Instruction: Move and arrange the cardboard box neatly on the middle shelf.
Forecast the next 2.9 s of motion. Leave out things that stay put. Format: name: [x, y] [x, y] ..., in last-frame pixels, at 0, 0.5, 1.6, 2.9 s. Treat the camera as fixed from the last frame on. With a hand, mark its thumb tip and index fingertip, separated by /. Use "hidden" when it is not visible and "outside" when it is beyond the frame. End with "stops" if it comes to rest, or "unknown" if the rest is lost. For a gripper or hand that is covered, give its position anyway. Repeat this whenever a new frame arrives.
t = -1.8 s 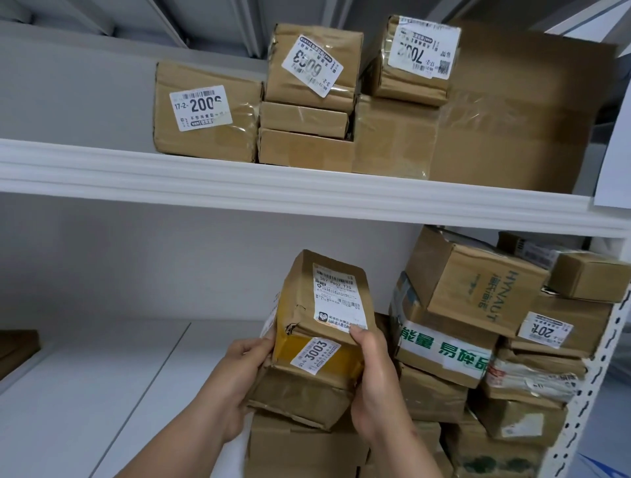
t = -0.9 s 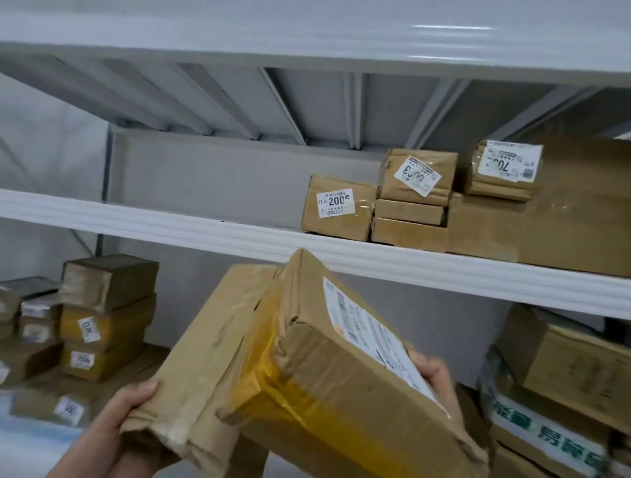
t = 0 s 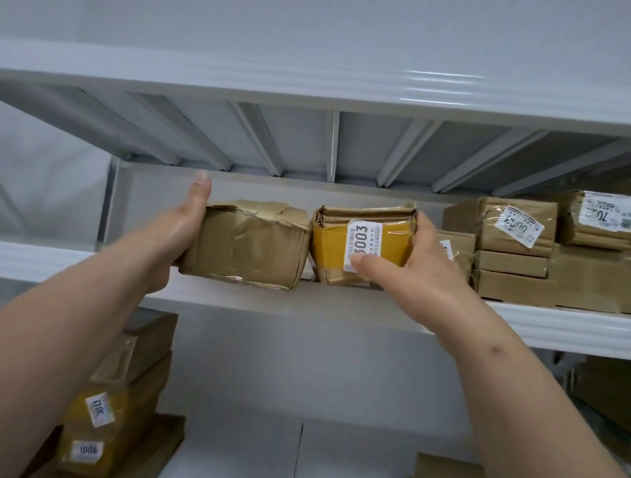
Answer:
yellow-taped box labeled 3003: [363, 244] [351, 253] stops
worn brown box with clear tape: [246, 244] [266, 242] [281, 245] [281, 245]
plain flat mailer box: [449, 467] hidden outside outside
left hand: [208, 174]/[219, 220] [246, 227]/[227, 203] outside outside
right hand: [347, 251]/[408, 209] [344, 260]/[394, 219] outside outside

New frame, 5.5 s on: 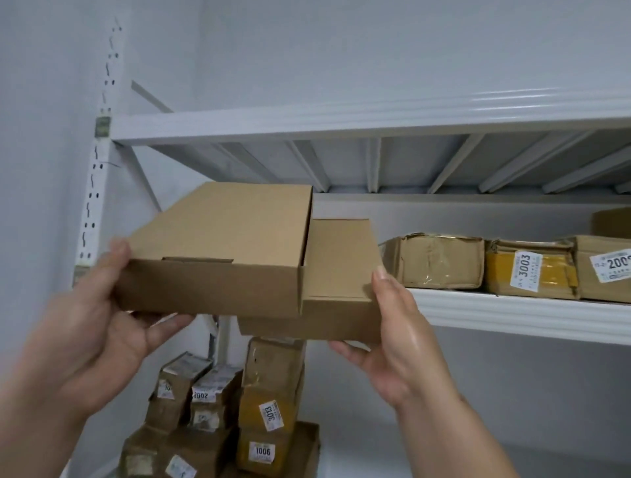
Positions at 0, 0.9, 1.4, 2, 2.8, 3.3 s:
plain flat mailer box: [217, 248] [355, 226] [347, 228] [348, 219] stops
plain flat mailer box: [330, 286] [334, 263] stops
left hand: [122, 241]/[153, 242] [299, 215]/[300, 227] [310, 227]/[305, 237] [313, 239]/[300, 238] outside outside
right hand: [370, 267]/[365, 268] [370, 272]/[401, 239] [367, 253]/[390, 234] [371, 284]/[377, 262] outside outside

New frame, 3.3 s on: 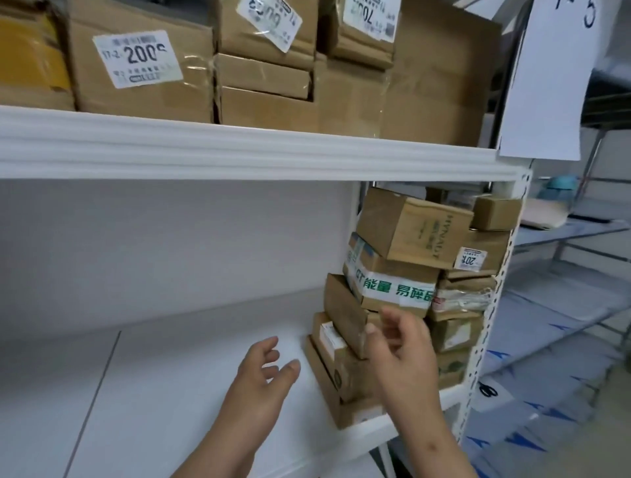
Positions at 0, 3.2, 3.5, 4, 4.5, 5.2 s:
box with green-lettered white tape: [391, 281] hidden hidden outside outside outside
HYNAUT cardboard box: [414, 229] outside outside outside outside outside
small box labeled 6003: [266, 30] [266, 30] [266, 30] [266, 30] [266, 30] [253, 33]
right hand: [368, 324]/[374, 306] outside outside outside [239, 1]/outside [190, 7]/outside

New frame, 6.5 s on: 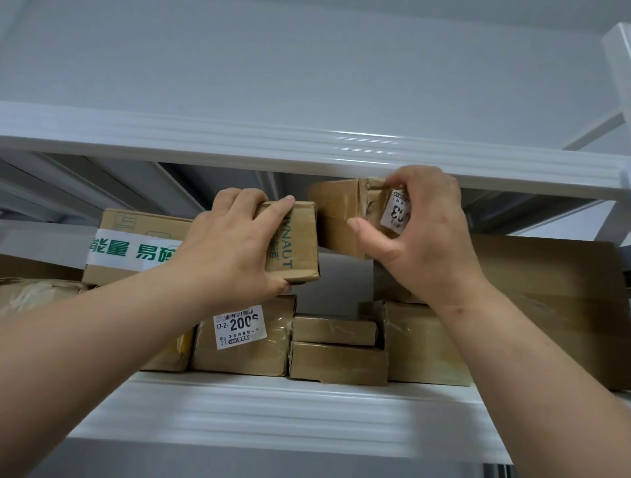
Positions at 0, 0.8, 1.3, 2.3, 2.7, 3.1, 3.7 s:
HYNAUT cardboard box: [281, 241] [269, 248] [259, 241] [260, 253] [246, 250] stops
small box labeled 6003: [370, 217] [338, 263] [329, 281] [335, 285] stops
left hand: [296, 284]/[292, 187] [272, 294]/[277, 192] [261, 283]/[264, 183] [253, 270]/[267, 203] [256, 356]/[268, 275] outside outside
right hand: [352, 220]/[385, 186] [299, 259]/[327, 227] [296, 296]/[319, 231] [314, 288]/[317, 235] [309, 343]/[321, 309] outside outside

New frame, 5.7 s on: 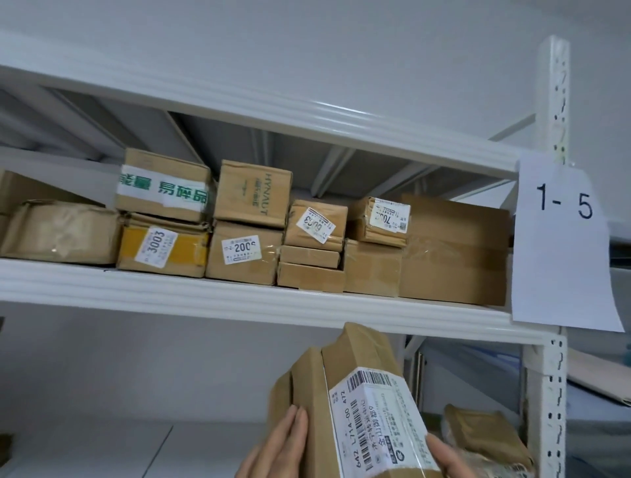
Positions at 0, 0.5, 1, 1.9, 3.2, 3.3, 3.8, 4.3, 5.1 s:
small narrow box with side label: hidden hidden [381, 221] [390, 181] [400, 183] stops
brown box labeled 2019: hidden hidden [291, 302] [327, 203] [354, 199] [354, 197] [352, 193] [351, 182] [331, 172]

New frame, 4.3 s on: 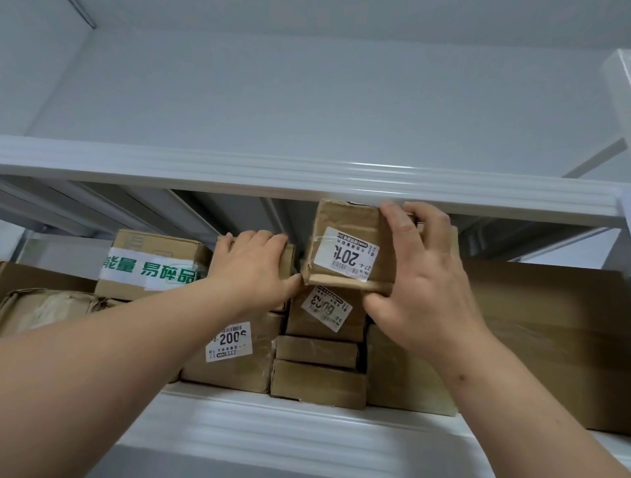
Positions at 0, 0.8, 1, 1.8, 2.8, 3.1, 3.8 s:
HYNAUT cardboard box: [256, 266] [248, 265] [250, 264] [245, 276] stops
brown box labeled 2019: [355, 246] [338, 236] [335, 244] stops
left hand: [313, 271]/[289, 230] [309, 287]/[287, 237] [310, 291]/[286, 231] outside/[311, 386] outside outside outside
right hand: [364, 291]/[386, 202] [336, 273]/[344, 226] [329, 290]/[341, 238] outside outside outside outside

